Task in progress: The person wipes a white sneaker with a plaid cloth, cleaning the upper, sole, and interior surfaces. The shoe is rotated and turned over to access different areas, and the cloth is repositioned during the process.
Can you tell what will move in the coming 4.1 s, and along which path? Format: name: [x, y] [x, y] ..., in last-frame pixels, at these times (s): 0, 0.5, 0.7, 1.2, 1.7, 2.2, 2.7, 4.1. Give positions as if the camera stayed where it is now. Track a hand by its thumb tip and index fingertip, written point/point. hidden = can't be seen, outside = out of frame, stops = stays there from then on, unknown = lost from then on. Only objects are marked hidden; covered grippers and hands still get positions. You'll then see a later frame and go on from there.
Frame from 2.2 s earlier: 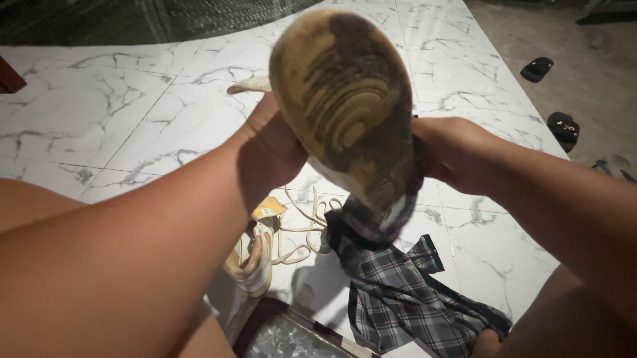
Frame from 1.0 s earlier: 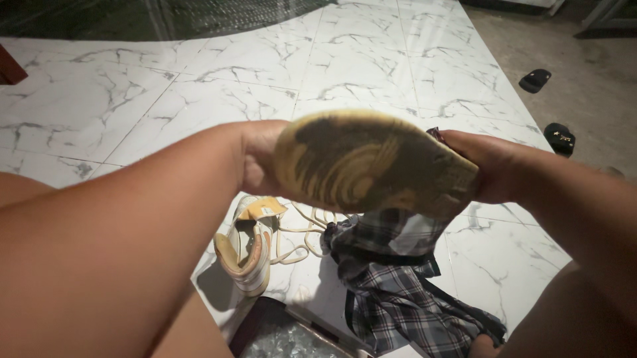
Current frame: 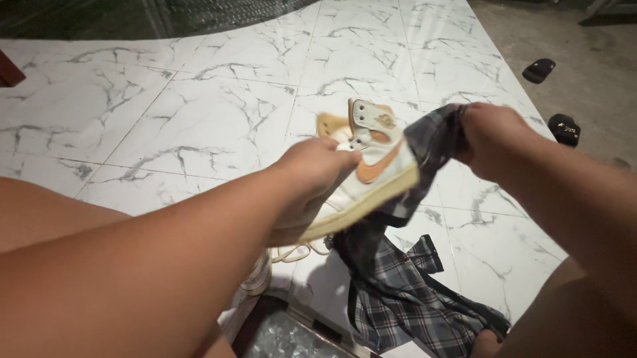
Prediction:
white high-top sneaker with orange swoosh: [358, 179] [325, 146] [325, 136] [316, 175] [326, 177] [329, 180] [332, 183] [338, 183]
dark plaid cloth: [393, 261] [389, 245] [384, 245] [405, 279] [402, 275] [393, 274] stops
left hand: [357, 148]/[356, 153] [327, 126]/[314, 120] [319, 127]/[310, 117] [316, 116]/[322, 124] [328, 118]/[331, 121] [326, 108]/[338, 128] [331, 113]/[340, 142] [342, 114]/[347, 128]
right hand: [462, 111]/[449, 116] [455, 92]/[435, 102] [447, 90]/[426, 88] [332, 190]/[316, 149] [363, 157]/[343, 140] [359, 158]/[340, 145] [365, 153]/[346, 138] [373, 146]/[362, 132]

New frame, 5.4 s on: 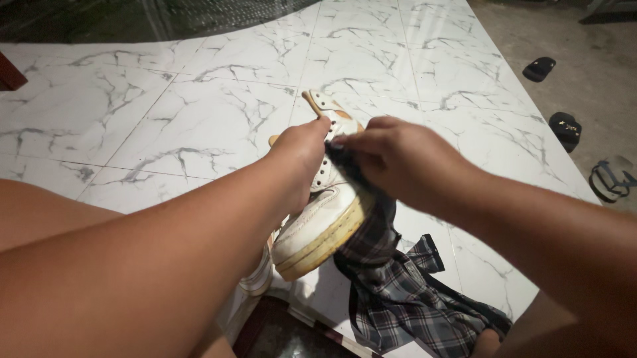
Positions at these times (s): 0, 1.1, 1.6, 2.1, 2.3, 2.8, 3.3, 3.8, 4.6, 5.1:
white high-top sneaker with orange swoosh: [328, 187] [333, 183] [331, 183] [335, 182] [328, 180] [331, 178] [326, 179] [320, 174] stops
left hand: [324, 115]/[323, 141] [331, 115]/[342, 136] [332, 112]/[339, 137] [332, 114]/[338, 140] [327, 111]/[333, 135] [325, 108]/[341, 125] [320, 109]/[322, 128] [303, 102]/[310, 127] [304, 101]/[314, 126] [308, 95]/[316, 121]
right hand: [354, 164]/[332, 149] [374, 147]/[350, 132] [371, 152]/[344, 137] [380, 144]/[354, 126] [369, 159]/[339, 141] [375, 148]/[352, 126] [364, 165]/[330, 146] [370, 171]/[331, 151] [380, 159]/[348, 137] [385, 146]/[360, 128]

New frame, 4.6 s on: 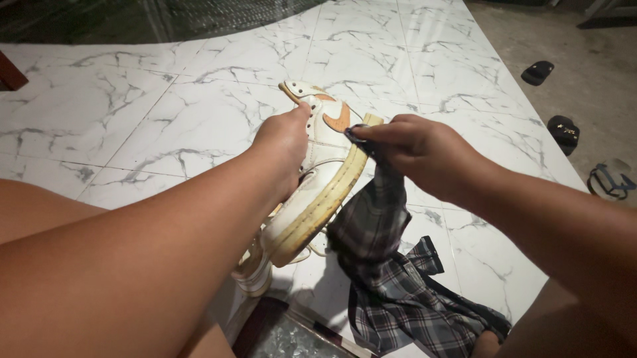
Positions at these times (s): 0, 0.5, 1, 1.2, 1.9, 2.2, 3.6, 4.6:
right hand: [380, 160]/[349, 137] [385, 146]/[360, 129] [381, 152]/[354, 135] [379, 159]/[346, 138] [380, 158]/[345, 138] [378, 163]/[341, 141] [381, 157]/[355, 138] [374, 167]/[347, 153]

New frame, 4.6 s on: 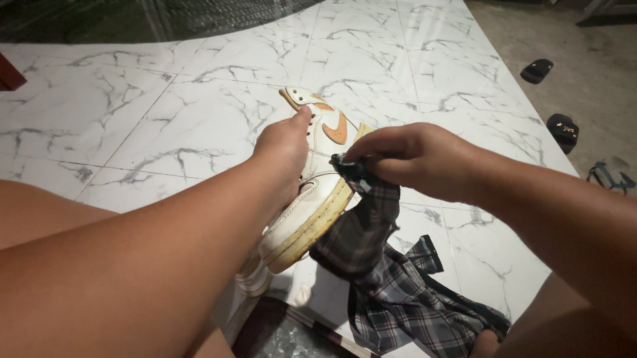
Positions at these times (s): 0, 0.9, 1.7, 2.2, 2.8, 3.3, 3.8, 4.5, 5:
white high-top sneaker with orange swoosh: [317, 179] [317, 179] [322, 182] [329, 186] [337, 196] [338, 196] [341, 195] [332, 195] [330, 197]
dark plaid cloth: [386, 271] [390, 271] [388, 271] [390, 270] [394, 274] [395, 273] [396, 273] stops
left hand: [304, 108]/[311, 130] [301, 106]/[305, 133] [312, 107]/[322, 130] [324, 106]/[339, 124] [337, 125]/[350, 141] [340, 125]/[355, 142] [348, 127]/[361, 148] [338, 119]/[354, 138] [335, 122]/[349, 138]
right hand: [372, 168]/[345, 154] [366, 172]/[344, 154] [392, 163]/[374, 140] [378, 152]/[361, 133] [378, 144]/[365, 133] [380, 146]/[374, 139] [387, 139]/[390, 127] [365, 154]/[364, 145] [364, 162]/[360, 151]

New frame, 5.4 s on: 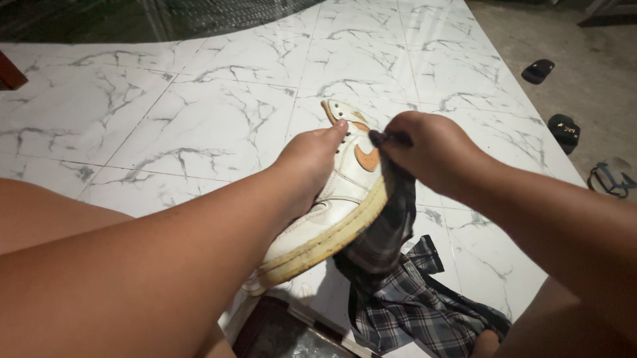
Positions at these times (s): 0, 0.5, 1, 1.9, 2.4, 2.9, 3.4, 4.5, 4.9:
white high-top sneaker with orange swoosh: [339, 194] [334, 193] [327, 191] [325, 191] [321, 195] [328, 198] [323, 193] [339, 196] [328, 191]
left hand: [342, 122]/[358, 140] [335, 119]/[345, 135] [325, 118]/[339, 136] [324, 117]/[335, 136] [329, 115]/[340, 138] [337, 120]/[351, 138] [321, 118]/[328, 149] [346, 123]/[354, 139] [327, 117]/[339, 134]
right hand: [381, 148]/[384, 140] [380, 160]/[382, 152] [364, 171]/[366, 164] [365, 173]/[359, 161] [349, 182]/[342, 169] [353, 178]/[349, 165] [358, 176]/[349, 163] [373, 145]/[375, 139] [363, 171]/[361, 158]

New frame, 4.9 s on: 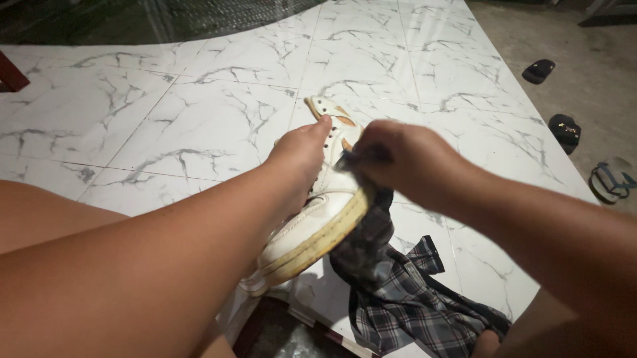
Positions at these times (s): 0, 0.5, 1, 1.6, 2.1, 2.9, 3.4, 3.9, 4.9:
white high-top sneaker with orange swoosh: [327, 191] [322, 188] [345, 184] [346, 165] [352, 200] [360, 200] [373, 202] [364, 162] [306, 116]
dark plaid cloth: [394, 282] [395, 283] [396, 274] [395, 276] [400, 286] [402, 286] [402, 287] [396, 274] [386, 265]
left hand: [326, 116]/[339, 134] [319, 112]/[328, 138] [354, 114]/[356, 137] [334, 110]/[324, 114] [379, 168]/[349, 134] [370, 170]/[359, 160] [379, 194]/[381, 166] [384, 168]/[347, 104] [318, 140]/[328, 145]
right hand: [362, 171]/[361, 158] [362, 176]/[355, 162] [416, 133]/[420, 127] [409, 140]/[401, 146] [399, 150]/[394, 148] [398, 130]/[396, 128] [396, 136]/[398, 138] [400, 144]/[407, 150] [385, 151]/[377, 156]

